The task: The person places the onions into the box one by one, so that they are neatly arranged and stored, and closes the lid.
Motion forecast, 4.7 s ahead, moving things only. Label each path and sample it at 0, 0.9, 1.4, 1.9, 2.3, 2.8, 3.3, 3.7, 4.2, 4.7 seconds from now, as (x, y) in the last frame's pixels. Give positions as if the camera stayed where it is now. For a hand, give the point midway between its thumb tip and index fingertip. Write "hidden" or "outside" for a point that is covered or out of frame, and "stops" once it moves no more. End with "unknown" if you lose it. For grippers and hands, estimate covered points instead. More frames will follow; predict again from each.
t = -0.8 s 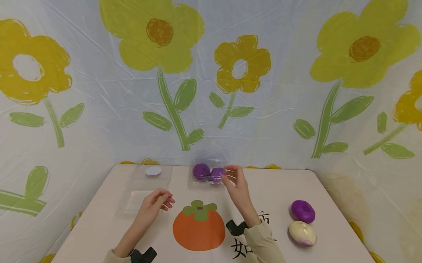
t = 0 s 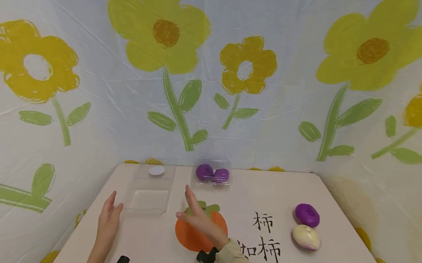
clear plastic clamshell box with oval label: (151, 190) (150, 190) (151, 195) (150, 204) (154, 212) (164, 221) (177, 225) (191, 227) (205, 227) (211, 227)
left hand: (116, 198) (119, 203) (119, 212) (119, 222) (119, 231) (129, 244) (144, 250) (158, 249) (175, 251) (183, 251)
right hand: (182, 198) (164, 207) (168, 209) (173, 218) (180, 226) (196, 235) (212, 240) (226, 243) (243, 243) (251, 243)

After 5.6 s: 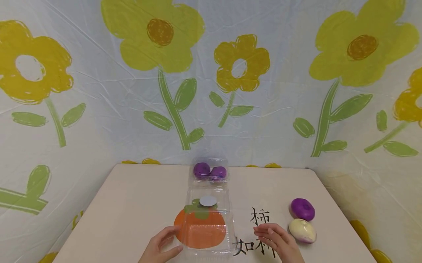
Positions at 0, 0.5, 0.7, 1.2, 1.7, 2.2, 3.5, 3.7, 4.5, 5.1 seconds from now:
pale white onion: (303, 230) (303, 230) (303, 230) (303, 230) (303, 230) (302, 230) (294, 225) (285, 222) (254, 211) (225, 213)
left hand: (183, 238) (187, 236) (188, 239) (188, 243) stops
right hand: (264, 229) (287, 223) (299, 219) (326, 217) (319, 224) (309, 229) (299, 225) (291, 222) (257, 210) (227, 212)

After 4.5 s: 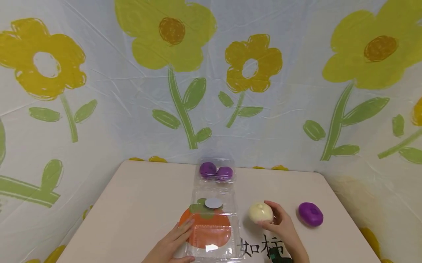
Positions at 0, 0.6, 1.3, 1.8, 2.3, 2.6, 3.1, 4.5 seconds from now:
pale white onion: (261, 214) (231, 214) (209, 228) (206, 233) stops
right hand: (264, 212) (233, 213) (210, 227) (205, 234) (203, 236) (203, 233) (205, 231) (269, 197)

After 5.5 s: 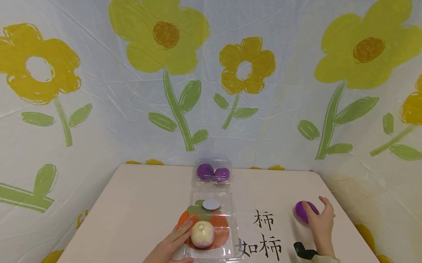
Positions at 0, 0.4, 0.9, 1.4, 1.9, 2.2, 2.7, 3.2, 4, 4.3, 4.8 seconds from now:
purple onion: (307, 213) (306, 212) (307, 212) (304, 206) (290, 201) (280, 201) (261, 208) (243, 222) (226, 239) (226, 242) (225, 244)
right hand: (316, 200) (311, 209) (312, 212) (309, 205) (293, 198) (281, 199) (262, 208) (243, 222) (223, 239) (223, 243) (221, 244)

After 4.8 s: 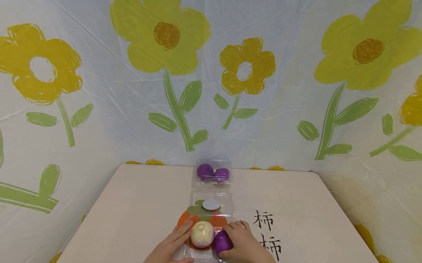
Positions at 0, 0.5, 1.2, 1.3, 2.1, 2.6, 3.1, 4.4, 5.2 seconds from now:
left hand: (193, 247) (193, 247) (193, 247) (193, 247) (193, 249) (193, 249) (193, 251) (195, 245) (194, 224)
right hand: (221, 244) (220, 238) (240, 210) (239, 211) (238, 210) (238, 210) (238, 210) (241, 194) (243, 190)

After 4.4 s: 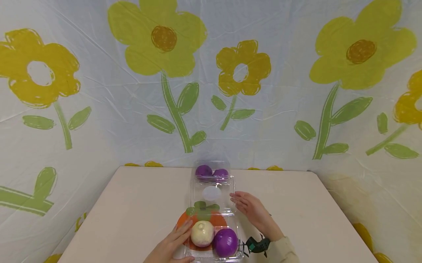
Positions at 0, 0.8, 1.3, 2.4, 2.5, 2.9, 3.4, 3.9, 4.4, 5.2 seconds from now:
clear plastic clamshell box with oval label: (212, 221) (212, 224) (212, 229) (212, 234) stops
left hand: (194, 245) (192, 225) (189, 208) (184, 236) (183, 240) (181, 249) (186, 258) (191, 256) stops
right hand: (239, 194) (241, 190) (241, 201) (236, 236) (235, 236) (238, 243) (240, 253) (239, 257) stops

